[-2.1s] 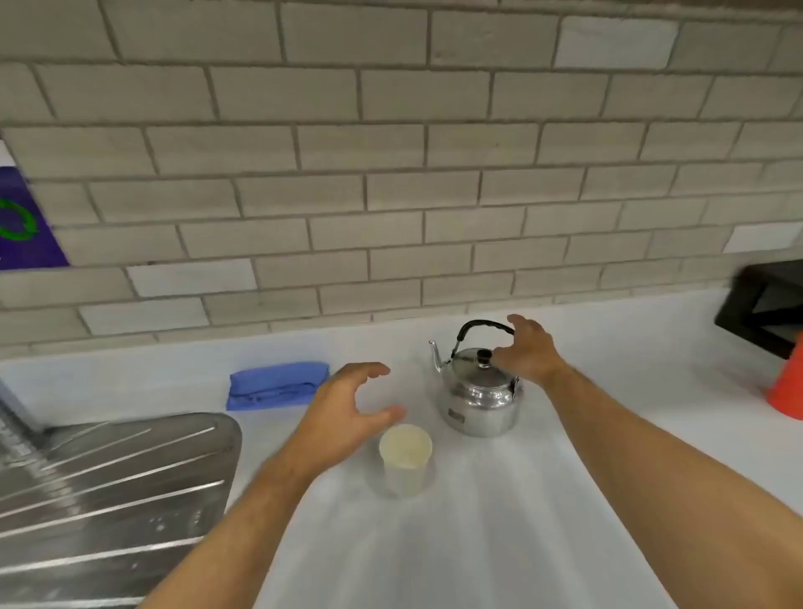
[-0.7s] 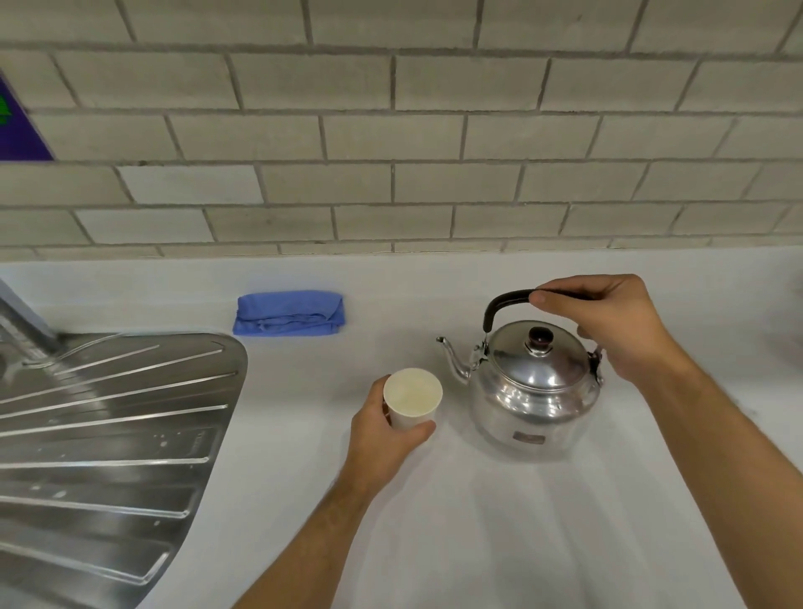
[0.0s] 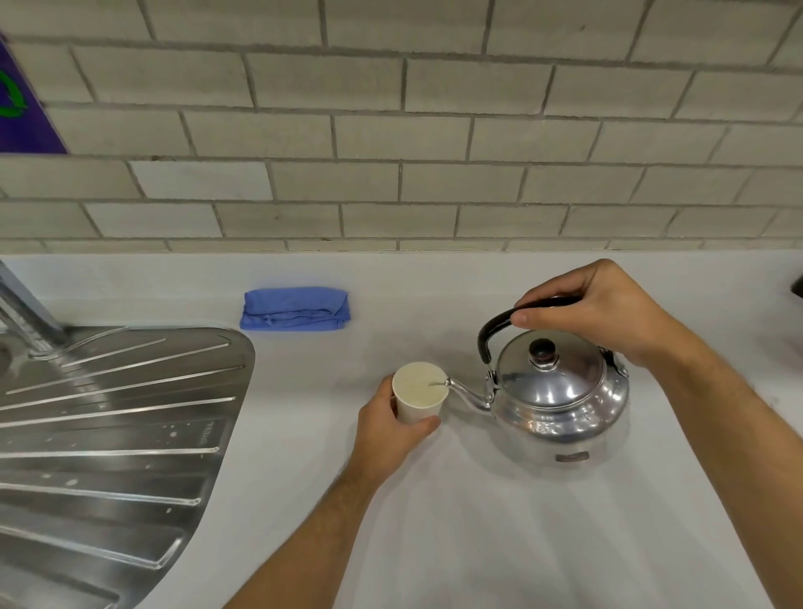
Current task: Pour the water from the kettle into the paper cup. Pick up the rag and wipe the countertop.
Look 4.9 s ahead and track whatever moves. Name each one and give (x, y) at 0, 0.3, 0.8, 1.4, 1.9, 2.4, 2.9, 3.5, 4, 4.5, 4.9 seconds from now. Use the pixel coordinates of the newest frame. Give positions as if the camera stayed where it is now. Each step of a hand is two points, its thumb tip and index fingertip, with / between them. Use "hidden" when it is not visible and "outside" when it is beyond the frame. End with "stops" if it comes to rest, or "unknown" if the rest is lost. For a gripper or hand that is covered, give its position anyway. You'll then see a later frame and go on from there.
silver kettle with black handle: (558, 396) (567, 393) (577, 391) (578, 387) (580, 386) (569, 388) (534, 392) (512, 337) stops
left hand: (437, 426)/(414, 377) (438, 426)/(413, 376) (440, 426)/(413, 376) (439, 425)/(413, 376) (439, 425)/(413, 375) (439, 427)/(414, 377) (438, 427)/(412, 377) (438, 427)/(411, 376) (423, 435)/(415, 380) (321, 353)/(329, 344) (269, 322)/(271, 312)
right hand: (517, 319)/(516, 302) (517, 315)/(516, 300) (520, 313)/(519, 299) (515, 309)/(515, 298) (515, 309)/(515, 298) (516, 310)/(517, 297) (536, 302)/(538, 294) (527, 270)/(530, 264) (533, 273)/(539, 260) (433, 261)/(417, 255) (345, 295)/(358, 296)

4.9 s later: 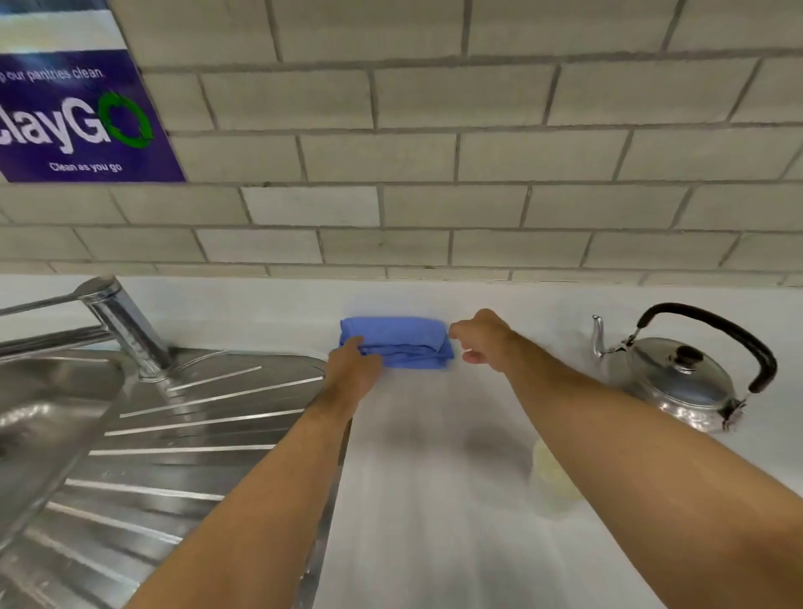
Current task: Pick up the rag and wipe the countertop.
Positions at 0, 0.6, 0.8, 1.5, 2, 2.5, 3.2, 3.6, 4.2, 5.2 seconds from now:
blue rag: (397, 339) (388, 336) (393, 321) (549, 557) outside outside (772, 606) (781, 528) outside outside
left hand: (370, 360)/(370, 347) (363, 361)/(368, 356) (358, 336)/(356, 322) (520, 584)/(498, 537) outside outside outside outside outside outside
right hand: (454, 333)/(465, 333) (419, 330)/(431, 331) (422, 312)/(418, 300) (612, 523)/(628, 474) outside/(716, 604) (679, 590)/(737, 562) (685, 553)/(738, 523) (727, 501)/(730, 461) outside outside

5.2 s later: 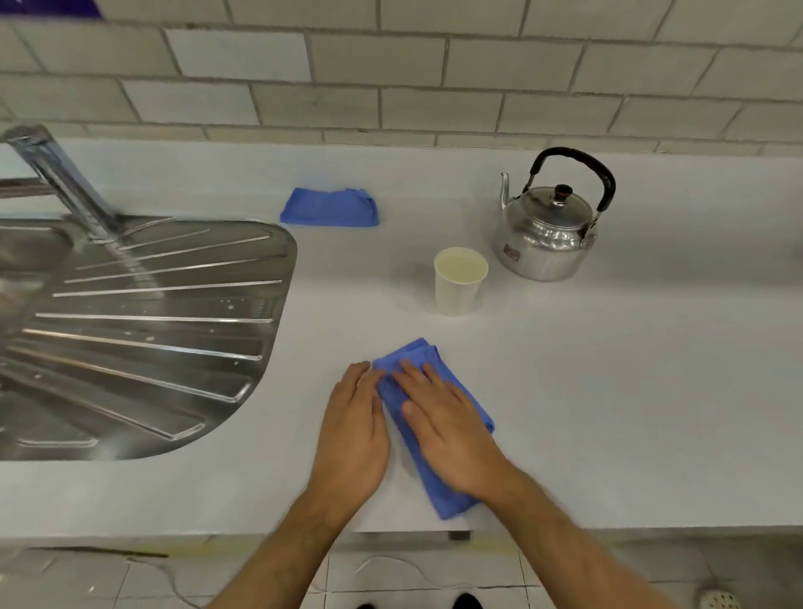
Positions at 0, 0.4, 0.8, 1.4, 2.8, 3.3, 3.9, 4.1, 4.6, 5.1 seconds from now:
blue rag: (434, 427) (436, 428) (320, 407) (320, 396) (412, 278) (444, 254) (391, 300) (403, 339) (512, 388) (512, 349)
left hand: (372, 393)/(383, 368) (470, 407)/(429, 361) (359, 382)/(312, 352) (357, 377)/(312, 348) (424, 282)/(444, 254) (457, 257)/(476, 237) (410, 298)/(404, 268) (425, 332)/(407, 295) (533, 360)/(542, 349) (411, 311)/(406, 284)
right hand: (408, 402)/(392, 369) (492, 385)/(489, 343) (468, 380)/(479, 341) (495, 361)/(502, 323) (497, 346)/(503, 317) (497, 347)/(504, 317) (497, 346)/(507, 313) (499, 349)/(506, 316) (519, 343)/(496, 343) (499, 343)/(498, 307)

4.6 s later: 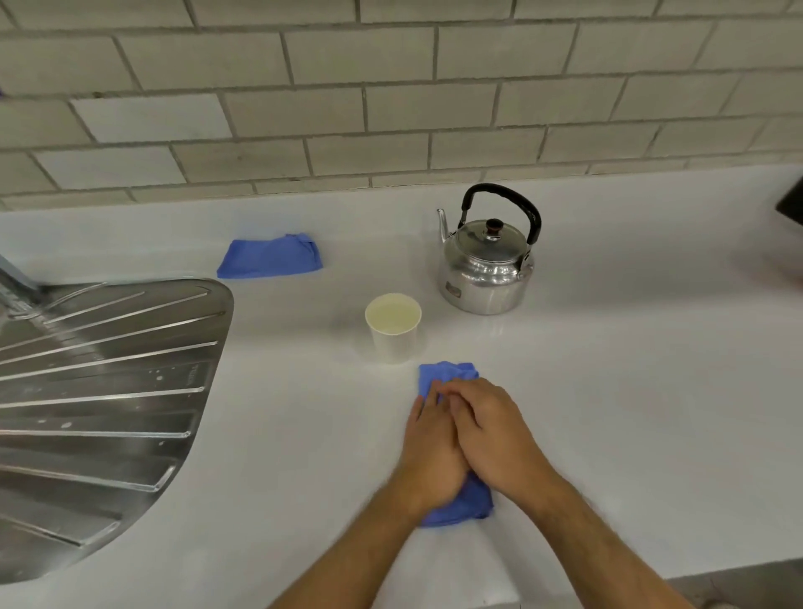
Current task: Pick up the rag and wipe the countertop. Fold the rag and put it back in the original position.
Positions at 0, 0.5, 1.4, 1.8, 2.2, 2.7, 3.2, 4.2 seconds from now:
blue rag: (453, 443) (458, 394) (404, 285) (467, 350) (516, 403) (485, 441) (452, 469) (263, 248)
left hand: (472, 411)/(484, 394) (350, 364)/(345, 334) (353, 360)/(343, 324) (354, 361)/(345, 329) (370, 402)/(355, 366) (462, 451)/(435, 452) (433, 457)/(421, 472) (207, 242)/(217, 216)
right hand: (455, 394)/(433, 394) (444, 389)/(441, 350) (394, 309)/(386, 273) (461, 354)/(449, 324) (490, 402)/(501, 368) (478, 399)/(475, 361) (451, 429)/(466, 422) (313, 247)/(312, 236)

